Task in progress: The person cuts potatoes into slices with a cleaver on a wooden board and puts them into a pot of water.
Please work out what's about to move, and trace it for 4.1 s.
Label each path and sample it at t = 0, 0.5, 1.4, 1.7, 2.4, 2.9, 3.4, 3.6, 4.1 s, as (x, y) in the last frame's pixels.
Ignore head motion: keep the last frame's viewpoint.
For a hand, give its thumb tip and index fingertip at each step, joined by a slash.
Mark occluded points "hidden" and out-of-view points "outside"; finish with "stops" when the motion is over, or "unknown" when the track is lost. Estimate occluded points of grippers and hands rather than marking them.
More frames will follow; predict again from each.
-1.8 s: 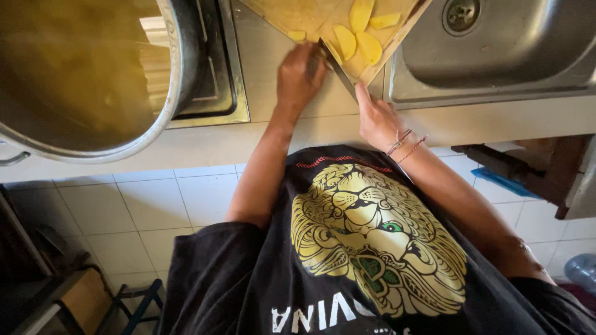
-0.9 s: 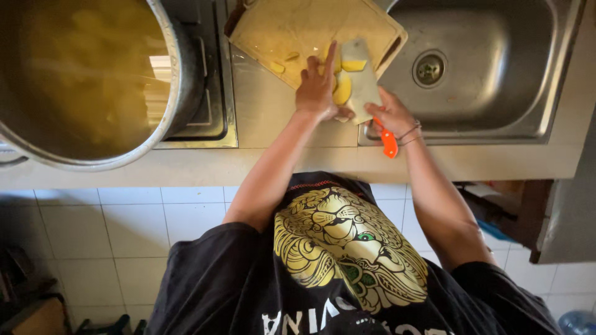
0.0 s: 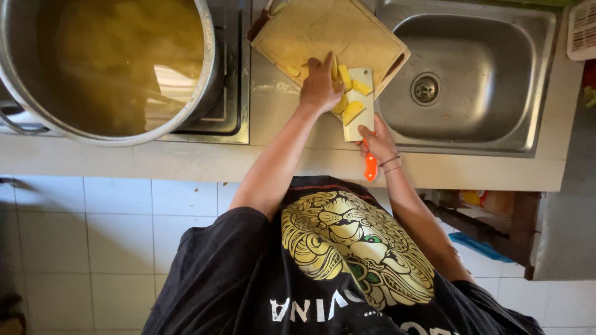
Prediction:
cleaver with orange handle: (360, 116) (357, 123) (269, 62) (315, 72) (383, 127) (374, 124) (370, 121) (413, 72) (402, 58)
wooden cutting board: (328, 48) (328, 48) (328, 48) (328, 48) (328, 48) (328, 48) (328, 48) (328, 48) (380, 37)
bunch of potato slices: (350, 93) (354, 92) (220, 20) hidden hidden hidden hidden hidden hidden
peeled potato: hidden hidden hidden hidden hidden (197, 114) (230, 68) (223, 43) (298, 63)
left hand: (341, 90)/(330, 53) (349, 116)/(346, 68) (240, 38)/(214, 11) (209, 55)/(200, 45) (236, 96)/(235, 93) (229, 100)/(243, 102) (228, 91)/(238, 57) (225, 70)/(225, 30) (288, 43)/(301, 43)
right hand: (358, 128)/(359, 115) (354, 129)/(358, 110) (278, 89)/(275, 69) (320, 109)/(318, 83) (378, 159)/(384, 140) (370, 154)/(376, 139) (365, 145)/(376, 129) (393, 96)/(416, 89) (382, 86)/(402, 73)

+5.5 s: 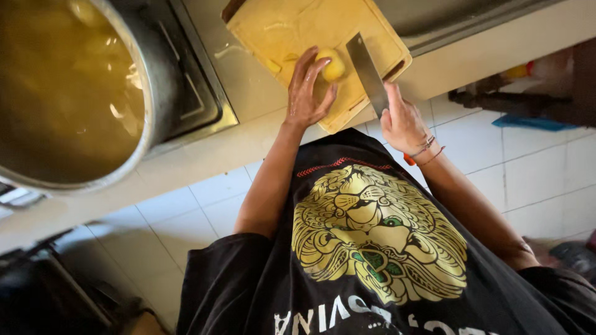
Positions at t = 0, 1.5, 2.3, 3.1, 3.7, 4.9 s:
cleaver with orange handle: (372, 82) (338, 81) (338, 76) (360, 97) (392, 106) (344, 80)
peeled potato: (330, 65) (324, 65) (333, 72) (343, 74) (353, 75) (364, 69)
left hand: (333, 84)/(326, 62) (328, 86)/(322, 67) (337, 89)/(329, 65) (374, 44)/(379, 13) (336, 95)/(330, 52) (336, 87)/(336, 66)
right hand: (386, 110)/(387, 81) (362, 116)/(354, 94) (359, 113)/(353, 89) (370, 132)/(357, 111) (397, 132)/(400, 120) (362, 121)/(359, 99)

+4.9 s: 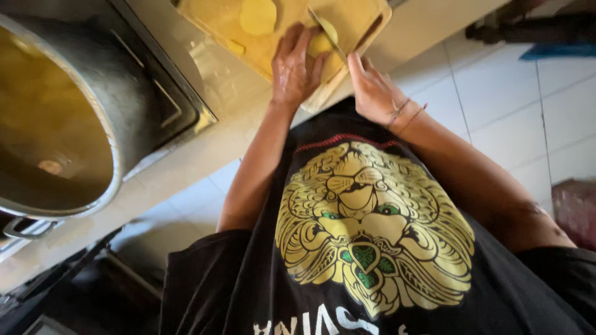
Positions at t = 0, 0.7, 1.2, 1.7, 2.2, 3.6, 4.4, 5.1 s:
cleaver with orange handle: (333, 42) (336, 51) (347, 42) (329, 58) (330, 58) (351, 63) (341, 53) (131, 129)
peeled potato: (322, 39) (306, 45) (306, 45) (306, 45) (306, 45) (306, 45) (285, 59) outside
left hand: (324, 53)/(318, 29) (316, 52)/(316, 33) (316, 55)/(311, 39) (312, 54)/(309, 45) (313, 57)/(312, 46) (326, 77)/(320, 70) (316, 65)/(300, 26) (83, 117)/(46, 103)
right hand: (361, 86)/(353, 61) (367, 95)/(357, 71) (367, 78)/(366, 44) (363, 96)/(352, 74) (362, 99)/(352, 76) (373, 98)/(356, 83) (365, 67)/(355, 42) (147, 135)/(121, 107)

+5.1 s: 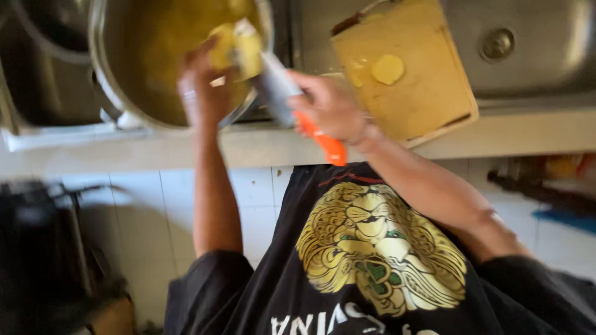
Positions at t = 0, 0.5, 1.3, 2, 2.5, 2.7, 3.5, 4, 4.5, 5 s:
cleaver with orange handle: (284, 93) (426, 111) (421, 129) (401, 113) (399, 113) (397, 113) (434, 117) (404, 131) (347, 108) (286, 97)
peeled potato half: (387, 69) (387, 73) (384, 92) (388, 103) (390, 101) (390, 101) (393, 101) (389, 101) (313, 72) outside
left hand: (234, 70)/(226, 47) (366, 82)/(375, 58) (377, 123)/(371, 99) (383, 112)/(389, 93) (381, 112)/(383, 95) (379, 110)/(382, 96) (378, 114)/(382, 94) (374, 114)/(386, 83) (324, 90)/(294, 54) (232, 22)/outside
right hand: (297, 102)/(284, 76) (443, 146)/(445, 120) (424, 153)/(435, 133) (415, 154)/(413, 126) (411, 149)/(414, 120) (413, 152)/(410, 125) (433, 141)/(447, 121) (410, 143)/(414, 125) (356, 128)/(353, 96) (299, 124)/(297, 89)

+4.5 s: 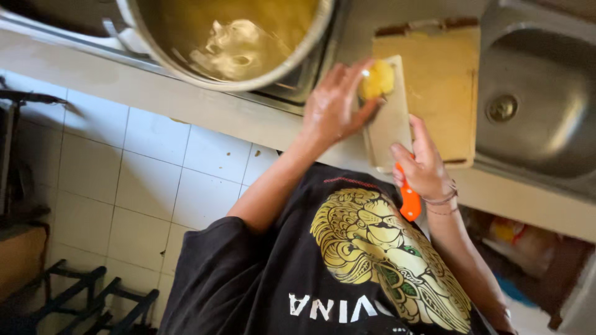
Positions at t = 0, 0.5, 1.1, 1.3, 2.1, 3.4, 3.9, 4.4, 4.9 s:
cleaver with orange handle: (389, 126) (341, 94) (425, 179) (443, 177) (437, 170) (422, 154) (408, 148) (417, 147) (416, 159)
peeled potato half: (376, 80) outside hidden hidden hidden hidden hidden hidden hidden
peeled potato: hidden hidden outside (406, 34) (437, 147) (434, 148) (434, 149) (438, 153) (441, 156)
left hand: (380, 101)/(369, 56) outside (340, 23)/outside (394, 67)/(415, 11) (409, 154)/(422, 140) (403, 158)/(413, 142) (400, 161)/(413, 145) (424, 142)/(426, 136) (405, 109)/(405, 101)
right hand: (393, 147)/(399, 117) (345, 124)/(354, 90) (416, 198)/(436, 177) (426, 200)/(452, 178) (425, 204)/(446, 182) (417, 203)/(428, 177) (395, 192)/(411, 170) (404, 177)/(421, 162) (415, 193)/(416, 173)

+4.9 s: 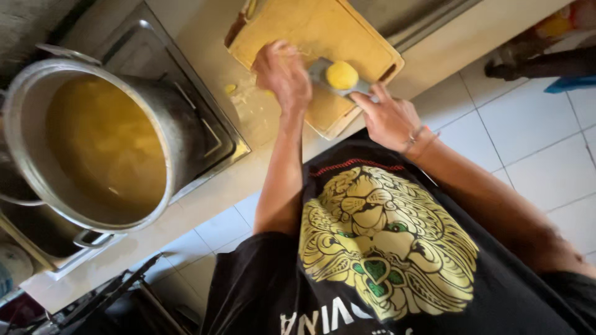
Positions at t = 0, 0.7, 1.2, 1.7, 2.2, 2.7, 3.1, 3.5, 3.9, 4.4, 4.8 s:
cleaver with orange handle: (345, 84) (390, 91) (347, 82) (342, 85) (350, 83) (339, 86) (350, 93) (350, 91) (336, 85) stops
peeled potato: (342, 75) (321, 53) (323, 85) (324, 78) (324, 78) (324, 78) (321, 87) (341, 69) (331, 50) stops
peeled potato half: hidden (274, 65) (274, 65) (274, 65) (274, 65) (274, 65) (274, 65) (287, 65) (315, 82) (319, 81) (318, 73)
left hand: (299, 51)/(293, 42) (334, 65)/(315, 32) (326, 99)/(320, 74) (329, 97)/(325, 73) (328, 95)/(324, 71) (322, 90)/(322, 77) (322, 95)/(322, 84) (292, 84)/(280, 51) (318, 98)/(310, 71) (318, 94)/(312, 72) (317, 94)/(308, 77)
right hand: (371, 113)/(355, 95) (407, 129)/(395, 104) (374, 118)/(364, 95) (372, 126)/(361, 100) (373, 113)/(368, 93) (369, 125)/(359, 104) (368, 120)/(367, 91) (371, 119)/(366, 98) (364, 116)/(356, 94) (366, 117)/(355, 92) (363, 116)/(355, 98)

